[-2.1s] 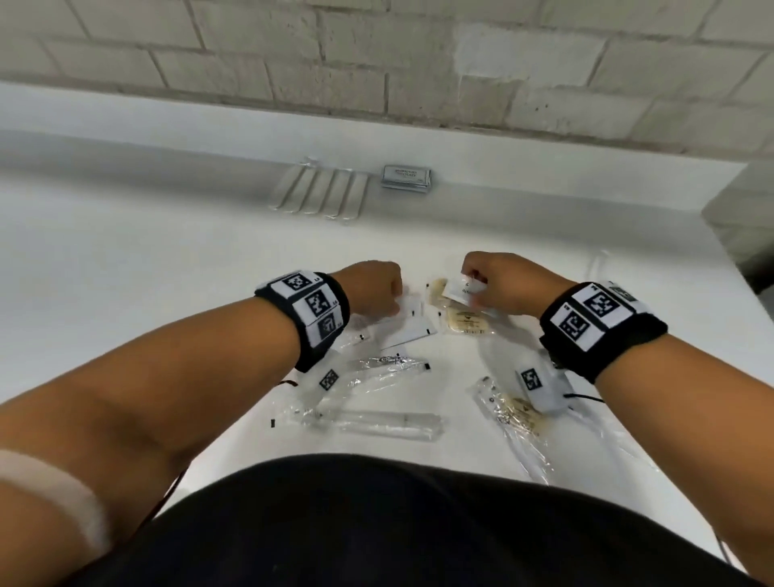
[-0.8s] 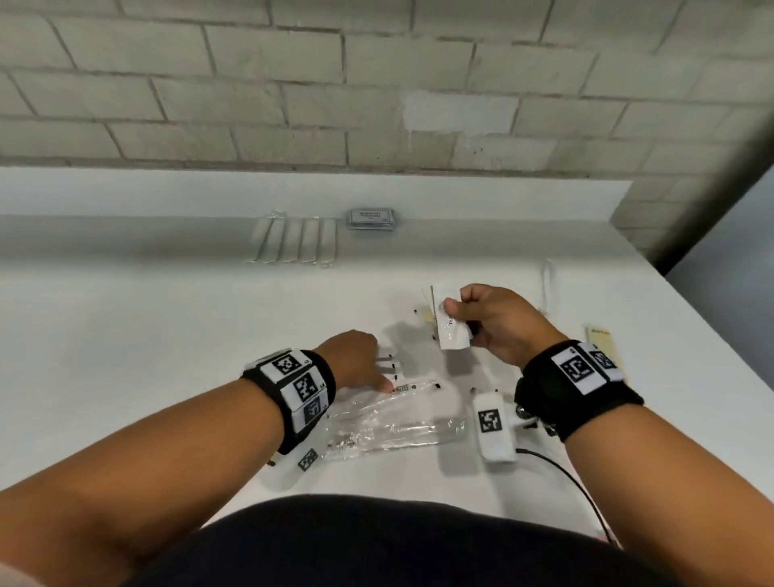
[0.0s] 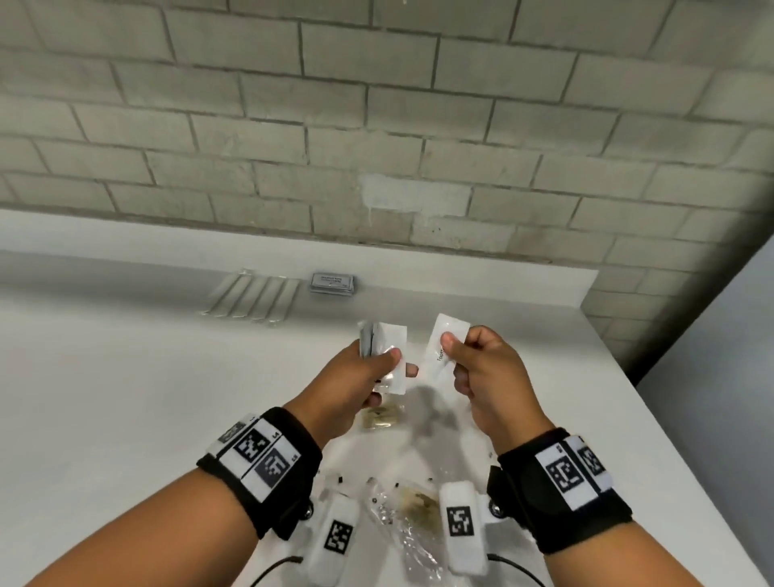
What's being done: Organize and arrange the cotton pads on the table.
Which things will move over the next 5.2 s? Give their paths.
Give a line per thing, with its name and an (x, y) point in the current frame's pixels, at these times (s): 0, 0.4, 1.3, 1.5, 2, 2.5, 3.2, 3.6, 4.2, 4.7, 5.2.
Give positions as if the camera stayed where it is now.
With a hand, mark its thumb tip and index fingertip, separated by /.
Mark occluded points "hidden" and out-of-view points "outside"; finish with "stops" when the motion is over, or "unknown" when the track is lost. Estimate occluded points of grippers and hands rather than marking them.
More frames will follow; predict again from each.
stack of white sachets: (445, 344) (439, 346) (429, 344) (429, 345) (403, 351) (398, 356) (396, 360) (417, 336) (386, 349) (401, 328) (391, 363)
left hand: (398, 348)/(404, 346) (452, 359)/(441, 345) (425, 336)/(435, 351) (439, 367)/(441, 365) (410, 366)/(414, 353) (402, 365)/(420, 354) (391, 360)/(406, 349) (394, 360)/(401, 346) (344, 311)/(388, 346) (361, 294)/(395, 332) (406, 356)/(424, 336)
right hand: (444, 338)/(462, 350) (461, 371)/(471, 345) (453, 340)/(457, 339) (435, 337)/(439, 334) (473, 330)/(475, 335) (460, 329)/(459, 328) (429, 376)/(425, 355) (443, 327)/(436, 308) (413, 363)/(414, 344) (401, 330)/(400, 318) (380, 420)/(362, 284)

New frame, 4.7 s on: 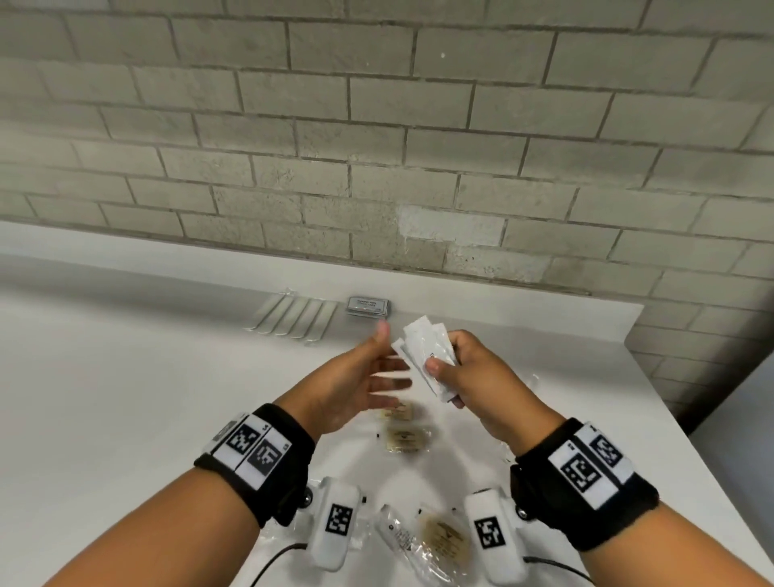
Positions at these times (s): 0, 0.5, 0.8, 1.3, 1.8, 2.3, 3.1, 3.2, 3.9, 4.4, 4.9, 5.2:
stack of white sachets: (426, 355) (413, 388) (417, 382) (412, 349) (426, 371) (433, 388) (432, 388) (432, 388) (423, 344) (423, 316) stops
left hand: (388, 320)/(421, 358) (429, 382)/(448, 363) (438, 395)/(450, 376) (429, 355)/(424, 320) (418, 368)/(425, 360) (420, 385)/(419, 367) (420, 393)/(425, 380) (420, 393)/(425, 380) (411, 345)/(412, 343) (417, 316)/(419, 309) (415, 315)/(414, 303) (412, 308)/(412, 295)
right hand: (425, 357)/(425, 345) (400, 442)/(389, 311) (405, 431)/(388, 326) (415, 378)/(401, 365) (440, 372)/(432, 366) (434, 385)/(435, 379) (444, 400)/(443, 384) (447, 397)/(445, 385) (435, 347)/(432, 343) (428, 314)/(423, 307) (432, 313)/(426, 309) (440, 314)/(439, 306)

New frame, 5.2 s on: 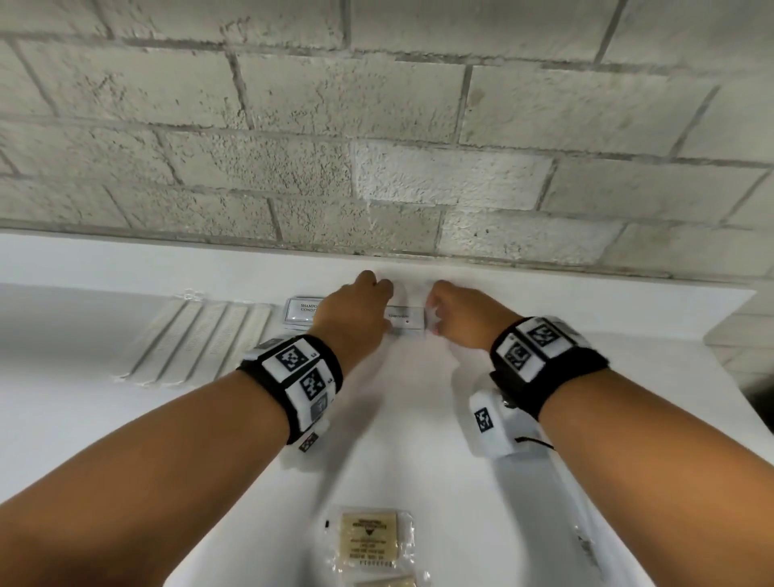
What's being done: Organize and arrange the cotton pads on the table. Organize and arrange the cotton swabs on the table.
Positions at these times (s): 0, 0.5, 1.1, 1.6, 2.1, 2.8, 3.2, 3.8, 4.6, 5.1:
bunch of wrapped yellow pads: (369, 541) (369, 541) (364, 539) (362, 516) outside (466, 581) (442, 478) (451, 441) (453, 451) (457, 453)
slim white stick in clear wrapper: hidden (527, 500) (533, 586) outside outside stops
left hand: (389, 319)/(387, 293) (388, 575)/(381, 541) outside outside outside outside outside/(474, 553) outside (501, 584)/(517, 575) (519, 582)/(510, 520)
right hand: (434, 325)/(431, 308) (544, 540)/(504, 466) outside outside outside outside outside (532, 586)/(493, 511) outside outside

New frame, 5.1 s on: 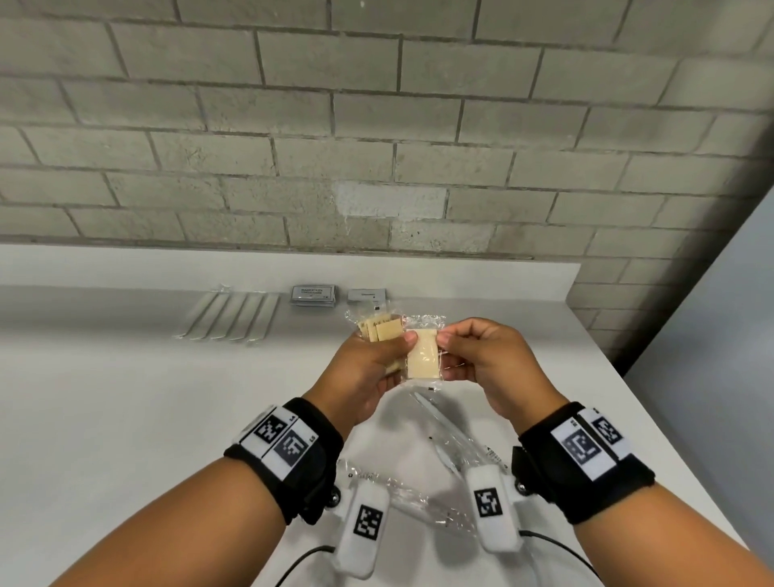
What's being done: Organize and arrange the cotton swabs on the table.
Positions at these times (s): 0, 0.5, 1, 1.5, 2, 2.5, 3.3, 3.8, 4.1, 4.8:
bunch of wrapped yellow pads: (402, 343) (413, 354) (394, 358) (377, 362) (395, 342) (404, 349) (389, 370) (398, 369) (398, 364) (381, 364)
left hand: (414, 333)/(413, 322) (426, 369)/(427, 358) (406, 360)/(404, 352) (379, 332)/(396, 347) (410, 340)/(405, 331) (419, 358)/(413, 349) (404, 367)/(410, 358) (418, 369)/(414, 358) (407, 355)/(404, 351) (393, 362)/(403, 355)
right hand: (438, 337)/(438, 338) (438, 353)/(446, 319) (458, 346)/(458, 340) (440, 340)/(440, 344) (425, 342)/(434, 332) (436, 345)/(443, 337) (474, 360)/(473, 355) (397, 345)/(397, 337) (406, 341)/(407, 343) (464, 343)/(461, 330)

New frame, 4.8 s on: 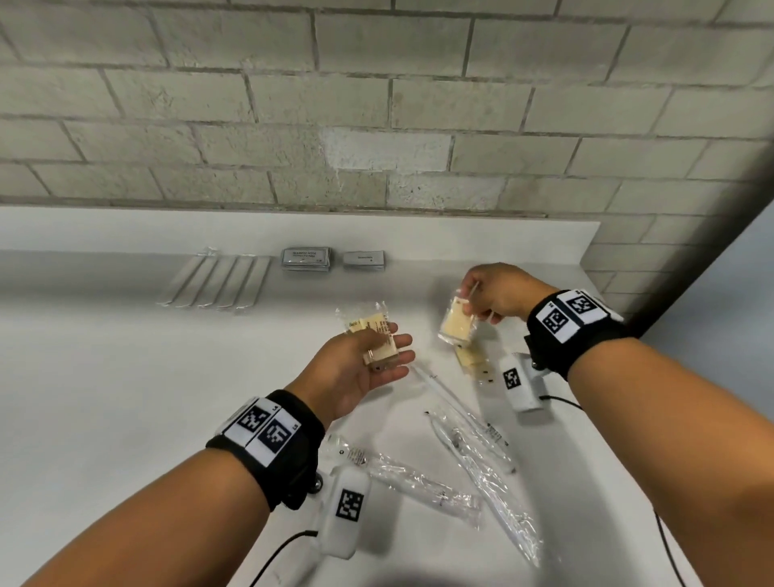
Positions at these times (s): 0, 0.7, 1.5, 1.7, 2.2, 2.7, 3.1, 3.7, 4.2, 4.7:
bunch of wrapped yellow pads: (374, 338) (381, 331) (374, 320) (385, 325) (375, 336) (393, 332) (410, 319) (469, 348) (454, 339) (447, 342)
left hand: (386, 336)/(398, 328) (386, 320)/(397, 323) (373, 309)/(379, 310) (392, 324)/(389, 313) (370, 322)/(405, 312) (400, 339)/(410, 310) (406, 335)/(405, 324) (460, 320)/(456, 337) (445, 356)/(452, 353) (440, 357)/(449, 360)
right hand: (466, 312)/(463, 299) (400, 318)/(408, 308) (420, 314)/(419, 316) (419, 325)/(420, 318) (484, 346)/(493, 322) (406, 325)/(406, 324) (422, 318)/(424, 312) (474, 330)/(492, 347) (449, 357)/(470, 337) (448, 360)/(450, 331)

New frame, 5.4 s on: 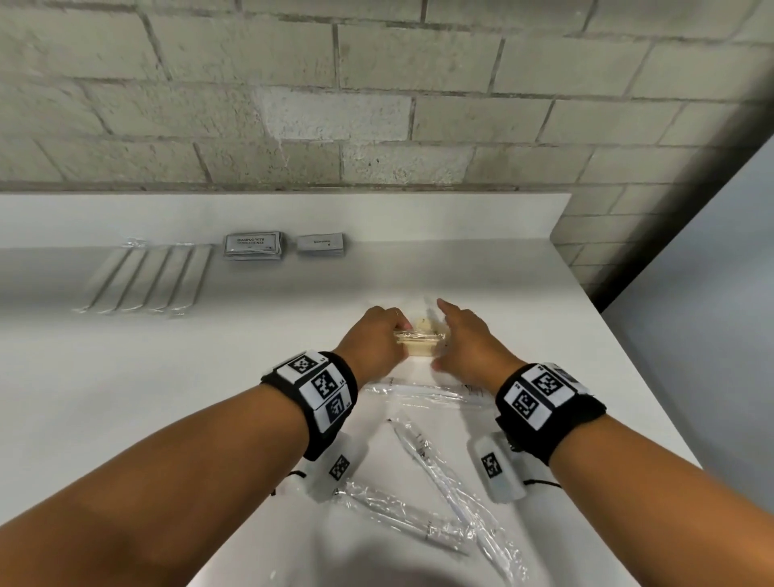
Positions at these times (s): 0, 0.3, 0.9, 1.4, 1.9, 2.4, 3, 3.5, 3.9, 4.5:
bunch of wrapped yellow pads: (418, 340) (419, 338) (408, 340) (412, 335) (410, 339) (409, 351) (413, 355) (410, 351) (396, 301) (387, 243)
left hand: (400, 348)/(409, 333) (398, 349)/(404, 333) (396, 351)/(383, 301) (396, 351)/(403, 318) (393, 350)/(407, 317) (397, 351)/(392, 327) (399, 376)/(402, 350) (391, 366)/(399, 342) (378, 305)/(387, 289) (373, 245)/(379, 233)
right hand: (431, 366)/(440, 299) (449, 343)/(445, 313) (435, 333)/(426, 338) (436, 368)/(435, 301) (425, 350)/(419, 317) (415, 350)/(415, 340) (442, 362)/(429, 345) (433, 364)/(424, 351) (414, 306)/(407, 296) (398, 243)/(389, 231)

